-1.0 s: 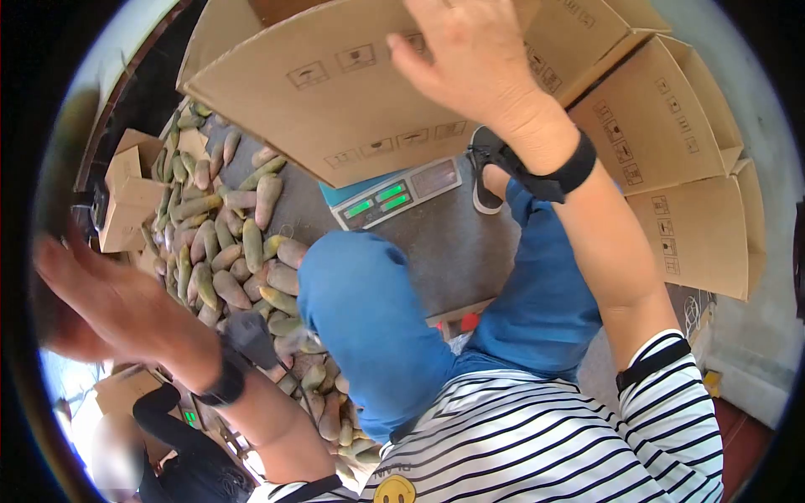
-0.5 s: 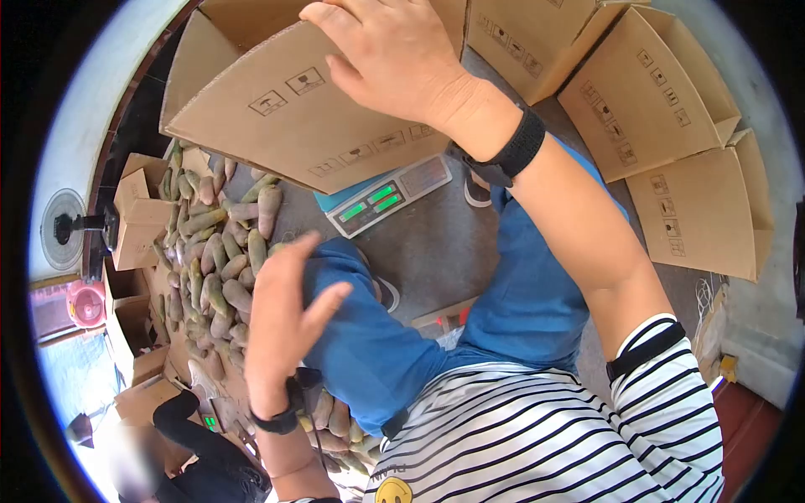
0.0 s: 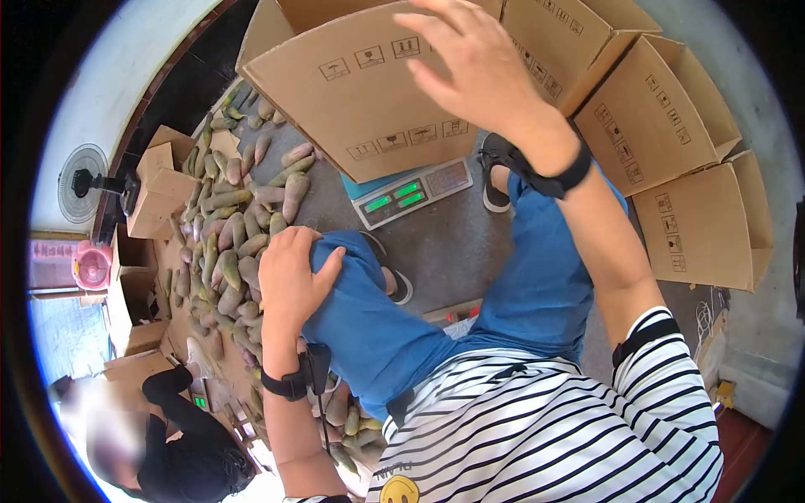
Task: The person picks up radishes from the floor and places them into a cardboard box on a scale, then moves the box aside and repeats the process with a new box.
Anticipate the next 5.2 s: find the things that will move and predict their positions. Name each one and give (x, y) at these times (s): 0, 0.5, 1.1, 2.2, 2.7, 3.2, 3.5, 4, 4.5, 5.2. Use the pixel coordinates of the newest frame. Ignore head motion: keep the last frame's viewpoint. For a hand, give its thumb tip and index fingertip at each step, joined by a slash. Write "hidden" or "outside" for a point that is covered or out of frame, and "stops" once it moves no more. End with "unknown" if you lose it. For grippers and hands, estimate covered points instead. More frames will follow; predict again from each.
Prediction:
open cardboard box: (371, 82) (371, 82) (371, 82) (371, 82) (371, 82) (371, 82) (371, 82) (371, 82) (371, 82) (353, 55)
left hand: (338, 252)/(315, 241) (325, 257)/(306, 247) (328, 255)/(310, 247) (245, 56)/(254, 75) (252, 47)/(252, 69) (251, 48)/(249, 69) (251, 43)/(243, 65) (244, 43)/(243, 64) (245, 45)/(247, 64) (241, 57)/(243, 63)
right hand: (420, 56)/(414, 16) (543, 180)/(537, 154) (532, 241)/(526, 199) outside/(381, 495) outside/(525, 61) outside/(552, 16) outside/(536, 16) outside/(568, 7) outside outside

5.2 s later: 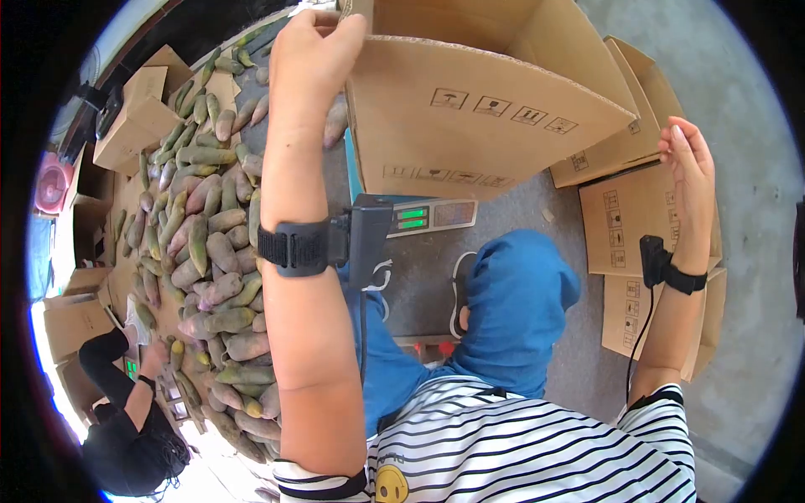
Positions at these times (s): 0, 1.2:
open cardboard box: (478, 91) (596, 177)
left hand: (355, 14)/(338, 19) (582, 158)/(564, 162)
right hand: (681, 125)/(667, 119) (683, 261)/(676, 263)

